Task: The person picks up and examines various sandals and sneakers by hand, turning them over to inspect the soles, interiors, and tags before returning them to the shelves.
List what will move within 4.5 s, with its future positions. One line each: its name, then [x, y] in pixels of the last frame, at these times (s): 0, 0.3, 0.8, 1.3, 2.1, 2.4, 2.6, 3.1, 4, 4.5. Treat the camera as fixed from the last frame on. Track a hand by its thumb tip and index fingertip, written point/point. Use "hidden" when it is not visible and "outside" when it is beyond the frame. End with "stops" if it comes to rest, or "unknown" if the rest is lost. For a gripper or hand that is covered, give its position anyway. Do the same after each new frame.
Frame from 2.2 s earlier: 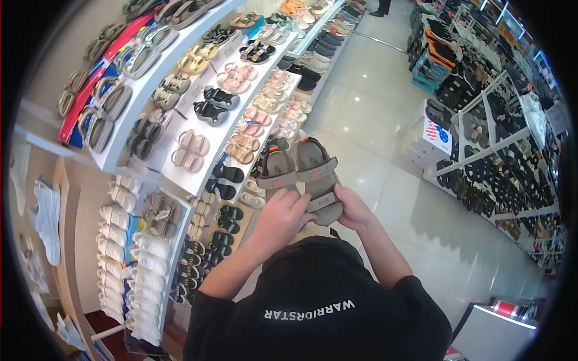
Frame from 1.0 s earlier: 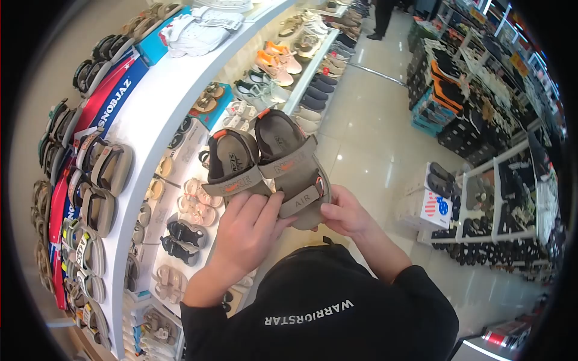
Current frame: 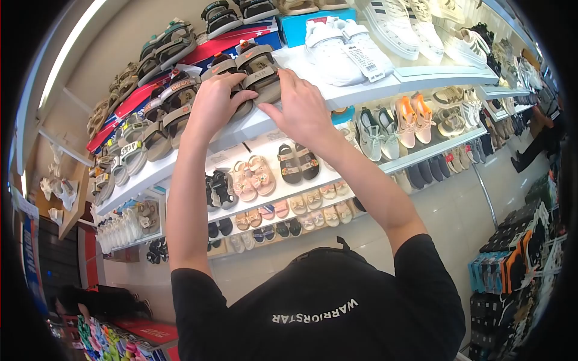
white strap sneakers with tag: [346, 51] [346, 51] [346, 51] [345, 54] [342, 56] [364, 68] [376, 92] [268, 238] [258, 301] [236, 308]
left hand: [255, 93]/[243, 78] [250, 111]/[239, 79] [248, 104]/[237, 82] [268, 183]/[278, 142] [300, 224]/[315, 181] [269, 247]/[288, 206] [259, 270]/[285, 222] [223, 238]/[260, 220] [235, 312]/[240, 298] [223, 351]/[208, 315]
right hand: [264, 104]/[284, 72] [264, 104]/[282, 73] [260, 107]/[279, 81] [315, 25]/[326, 10] [310, 45]/[329, 35] [333, 44]/[359, 38] [343, 66]/[367, 54] [244, 266]/[257, 242] [261, 329]/[244, 304] [227, 298]/[224, 297]

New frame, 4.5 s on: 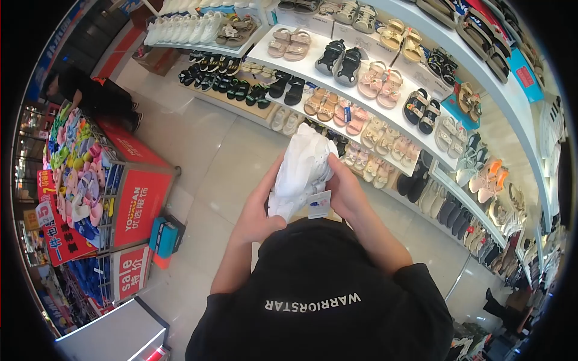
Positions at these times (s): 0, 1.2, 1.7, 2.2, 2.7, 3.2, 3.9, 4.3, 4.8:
white strap sneakers with tag: [303, 173] [177, 91] [182, 56] [212, 59] [197, 69] [192, 49] [201, 51] [204, 56] [202, 58]
left hand: [292, 219]/[286, 156] [152, 118]/[158, 105] [166, 71]/[166, 65] [205, 42]/[210, 28] [228, 41]/[233, 31] [227, 39]/[232, 31] [225, 36]/[229, 14] [232, 35]/[238, 23] [229, 35]/[236, 27]
right hand: [328, 155]/[311, 152] [177, 89]/[183, 84] [177, 54]/[187, 50] [202, 53]/[215, 55] [183, 65]/[197, 70] [179, 46]/[195, 49] [189, 48]/[203, 53] [192, 52]/[205, 57] [191, 53]/[205, 58]

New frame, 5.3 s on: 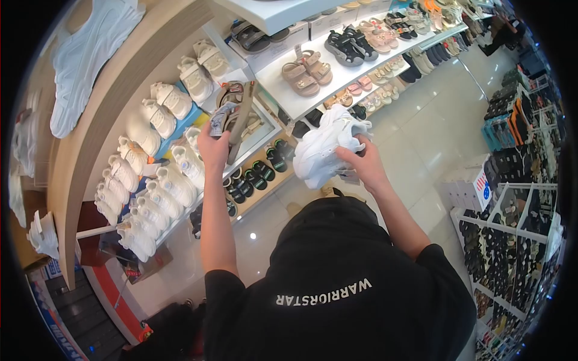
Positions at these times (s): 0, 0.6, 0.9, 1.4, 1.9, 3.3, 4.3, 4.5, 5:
white strap sneakers with tag: [331, 146] [284, 144] [251, 128] [237, 122] stops
brown sandals with orange heel tabs and tag: [232, 117] [202, 218] [208, 244] [206, 254] [202, 221] [453, 135] [495, 34] [497, 15] outside
left hand: [229, 132]/[217, 121] [193, 241]/[183, 228] [210, 271]/[202, 259] [214, 280]/[205, 270] [209, 245]/[201, 231] [451, 162]/[467, 141] [498, 51]/[503, 42] [502, 31]/[506, 24] unknown
right hand: [338, 149]/[340, 139] [285, 137]/[287, 128] [242, 137]/[241, 117] [223, 135]/[229, 115] [224, 147]/[229, 133] [463, 150]/[450, 146] [508, 52]/[496, 46] [510, 32]/[499, 23] outside

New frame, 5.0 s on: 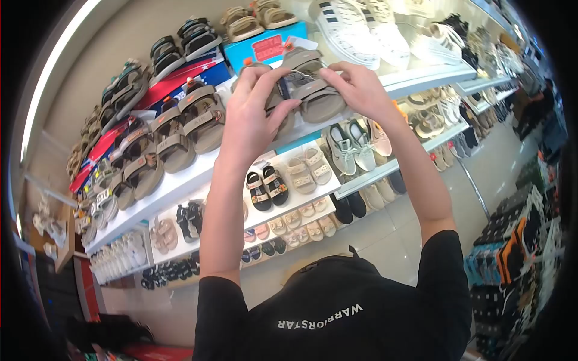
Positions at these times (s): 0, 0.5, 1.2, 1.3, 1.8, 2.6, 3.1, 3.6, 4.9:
brown sandals with orange heel tabs and tag: [291, 90] [292, 87] [274, 82] [275, 82] [280, 89] [272, 82] [271, 79] [276, 78] hidden
left hand: [296, 104]/[288, 72] [301, 122]/[277, 85] [277, 105]/[266, 78] [277, 104]/[268, 77] [277, 108]/[268, 79] [279, 108]/[250, 84] [293, 270]/[286, 252] [265, 320]/[260, 311] [164, 317]/[166, 309]
right hand: [321, 76]/[328, 80] [322, 113]/[321, 72] [300, 96]/[297, 65] [300, 97]/[298, 64] [301, 100]/[301, 65] [294, 104]/[294, 68] [301, 94]/[304, 64] [291, 289]/[288, 276] [160, 255]/[160, 244]

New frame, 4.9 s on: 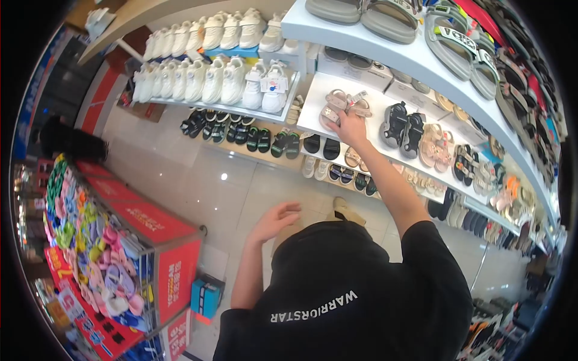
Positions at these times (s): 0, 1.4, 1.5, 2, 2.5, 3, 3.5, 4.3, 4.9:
dusty pink strap sandals: [344, 109] [302, 193] [297, 184] [282, 186] [297, 179] [330, 109] [334, 108] stops
light pink flower sandals: [436, 147] [436, 147] [436, 147] [436, 147] [436, 147] [436, 147] [436, 147] [439, 150] [454, 179]
left hand: [295, 217]/[298, 203] [277, 192]/[277, 165] [272, 184]/[268, 157] [251, 189]/[276, 179] [279, 181]/[292, 181] [302, 151]/[321, 154] [307, 177]/[328, 181] [417, 201]/[425, 206] [429, 207]/[431, 206]
right hand: [331, 125]/[340, 113] [331, 183]/[310, 173] [311, 189]/[301, 182] [275, 206]/[280, 193] [289, 194]/[299, 190] [322, 126]/[330, 118] [330, 122]/[340, 112] [430, 161]/[438, 151] [463, 182]/[454, 182]

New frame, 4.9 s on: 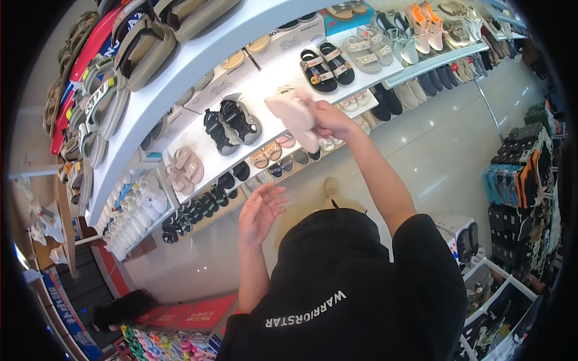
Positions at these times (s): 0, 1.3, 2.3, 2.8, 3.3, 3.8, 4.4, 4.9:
light pink flower sandals: [294, 116] [264, 232] [275, 94] stops
cream strap sandals: [368, 50] [368, 50] [368, 50] [368, 50] [368, 50] [364, 51] [374, 60] [413, 69]
left hand: [257, 198]/[272, 184] [237, 244]/[262, 227] [257, 159]/[289, 143] [268, 129]/[294, 120] [312, 102]/[331, 94] [365, 108]/[375, 99] [382, 87]/[388, 84] [390, 67]/[375, 67]
right hand: [301, 109]/[296, 119] [273, 258]/[274, 245] [275, 114]/[276, 101] [315, 92]/[316, 78] [365, 63]/[365, 48] [365, 64]/[364, 55] [374, 75]/[378, 68] [418, 58]/[400, 63]

